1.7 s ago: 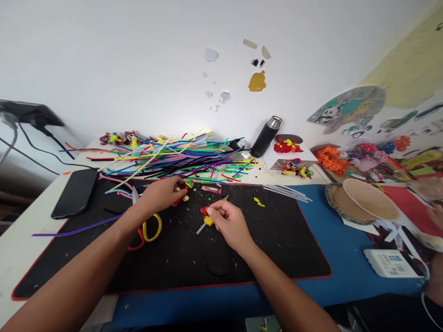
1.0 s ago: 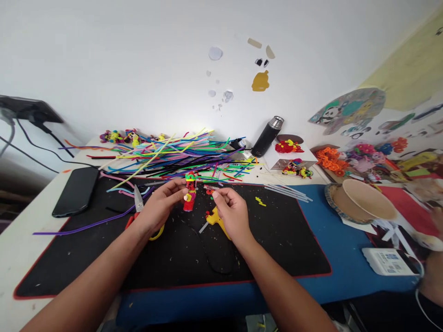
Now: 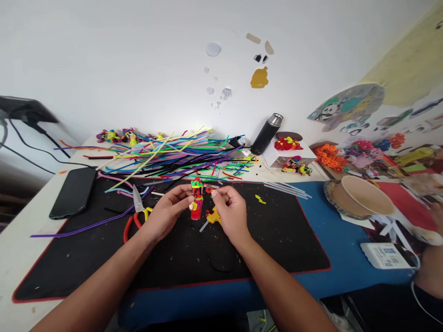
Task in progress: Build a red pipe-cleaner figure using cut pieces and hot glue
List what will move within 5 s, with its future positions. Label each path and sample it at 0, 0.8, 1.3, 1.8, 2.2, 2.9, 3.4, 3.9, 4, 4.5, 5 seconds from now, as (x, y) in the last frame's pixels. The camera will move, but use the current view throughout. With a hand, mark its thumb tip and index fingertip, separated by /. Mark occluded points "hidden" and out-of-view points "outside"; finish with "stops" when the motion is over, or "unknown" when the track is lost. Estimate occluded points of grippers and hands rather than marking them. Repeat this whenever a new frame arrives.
left hand: (196, 197)/(196, 189) (198, 199)/(199, 192) (199, 201)/(198, 193) (200, 203)/(200, 195) (200, 203)/(200, 196) (202, 203)/(199, 197) stops

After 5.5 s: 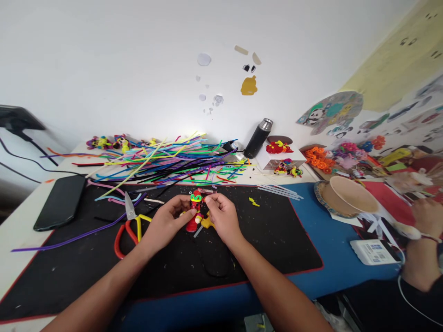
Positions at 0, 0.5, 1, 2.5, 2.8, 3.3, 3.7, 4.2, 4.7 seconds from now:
yellow hot glue gun: (206, 222) (206, 222) (206, 222) (206, 222) (206, 222) (206, 222) (214, 226) (215, 227) (222, 231)
left hand: (199, 210)/(195, 204) (199, 210)/(196, 205) (198, 210)/(194, 205) (196, 206)/(191, 200) (193, 202)/(188, 197) (194, 203)/(190, 198) (195, 204)/(190, 200) (192, 208)/(187, 202) (193, 210)/(189, 203)
right hand: (205, 196)/(205, 203) (204, 197)/(205, 204) (204, 197)/(205, 203) (208, 196)/(206, 200) (216, 197)/(212, 202) (229, 214)/(225, 218) (221, 229)/(219, 228) (219, 233)/(219, 223) (229, 234)/(227, 227)

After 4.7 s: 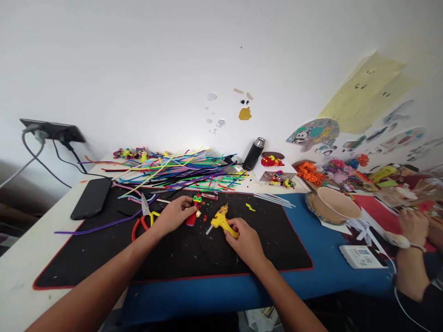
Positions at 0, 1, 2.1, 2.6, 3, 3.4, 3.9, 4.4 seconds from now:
yellow hot glue gun: (221, 220) (219, 219) (234, 211) (237, 208) (236, 198) (221, 196) (208, 189) (210, 180)
small red pipe-cleaner piece: (205, 218) (205, 218) hidden hidden (210, 209) (201, 206) (196, 206) (197, 202)
left hand: (198, 207)/(194, 203) (197, 209)/(195, 198) (205, 215)/(204, 218) (208, 214)/(207, 220) (208, 210)/(206, 213) (202, 206)/(197, 210) (199, 205)/(193, 207) (198, 202)/(196, 205)
right hand: (227, 232)/(226, 226) (225, 234)/(225, 224) (234, 226)/(235, 221) (237, 222)/(237, 221) (242, 211)/(238, 216) (229, 209)/(224, 217) (215, 200)/(212, 210) (219, 190)/(215, 205)

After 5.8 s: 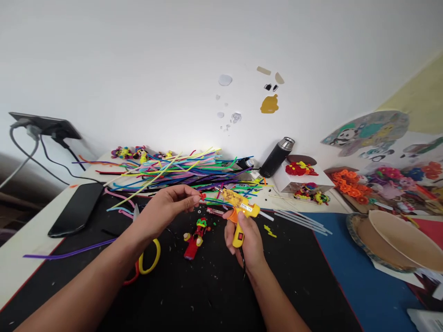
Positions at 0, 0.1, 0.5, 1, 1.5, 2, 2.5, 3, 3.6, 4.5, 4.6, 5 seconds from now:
yellow hot glue gun: (240, 207) (240, 208) (236, 212) (236, 213) (236, 213) (236, 213) (235, 213) (234, 214) (234, 214) (242, 215) (247, 220) (251, 238)
small red pipe-cleaner piece: (203, 196) (203, 198) (201, 196) (202, 197) (202, 198) (202, 198) (201, 197) (201, 196) (200, 195) (188, 183) (186, 183) (192, 217)
left hand: (205, 197)/(197, 202) (205, 198)/(198, 202) (204, 195)/(196, 201) (205, 197)/(197, 201) (205, 198)/(199, 202) (205, 198)/(199, 202) (204, 197)/(197, 201) (202, 196)/(196, 201) (201, 196)/(195, 200) (189, 185)/(183, 191) (186, 185)/(180, 191) (193, 220)/(189, 221)
right hand: (238, 211)/(221, 218) (239, 212)/(222, 220) (234, 217)/(221, 234) (233, 218)/(222, 237) (232, 219)/(223, 240) (231, 218)/(224, 243) (230, 219)/(224, 244) (230, 219)/(225, 243) (229, 220)/(224, 244) (239, 218)/(223, 226) (246, 222)/(230, 227) (247, 236)/(236, 244)

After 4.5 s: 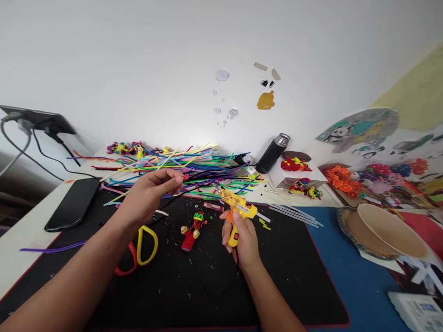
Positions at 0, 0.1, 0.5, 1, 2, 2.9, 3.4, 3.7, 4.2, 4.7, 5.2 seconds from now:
red pipe-cleaner figure: (193, 231) (193, 231) (193, 231) (193, 231) (192, 228) (201, 216) (204, 220) (204, 219) (202, 221) stops
yellow hot glue gun: (238, 208) (243, 213) (247, 230) stops
small red pipe-cleaner piece: (186, 177) (183, 177) (189, 210) (190, 216) (186, 219) (174, 203) (185, 198) (185, 199) (189, 205) (189, 208) (190, 208)
left hand: (186, 179)/(180, 184) (183, 179)/(178, 184) (190, 212)/(187, 214) (190, 218)/(187, 219) (189, 220)/(187, 221) (173, 204)/(171, 208) (185, 198)/(183, 201) (185, 200)/(182, 204) (190, 205)/(186, 211) stops
right hand: (235, 211)/(220, 219) (242, 214)/(227, 220) (243, 228)/(232, 237) (249, 241)/(253, 257) (185, 244)/(191, 248) (195, 227)/(201, 232) (199, 231)/(206, 239) (200, 231)/(205, 240) (198, 234)/(202, 239) stops

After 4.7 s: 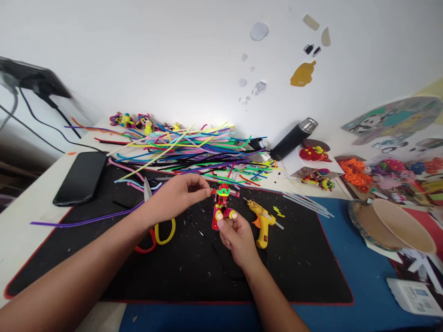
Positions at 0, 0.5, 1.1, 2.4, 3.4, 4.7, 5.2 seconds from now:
small red pipe-cleaner piece: (213, 192) (214, 192) (214, 193) (212, 198) (215, 197) (219, 199) (218, 200)
right hand: (218, 219)/(219, 221) (219, 218)/(219, 221) (218, 219)/(220, 223) (212, 222)/(221, 227) (214, 220)/(221, 225) (209, 223)/(214, 223) (208, 225)/(211, 223)

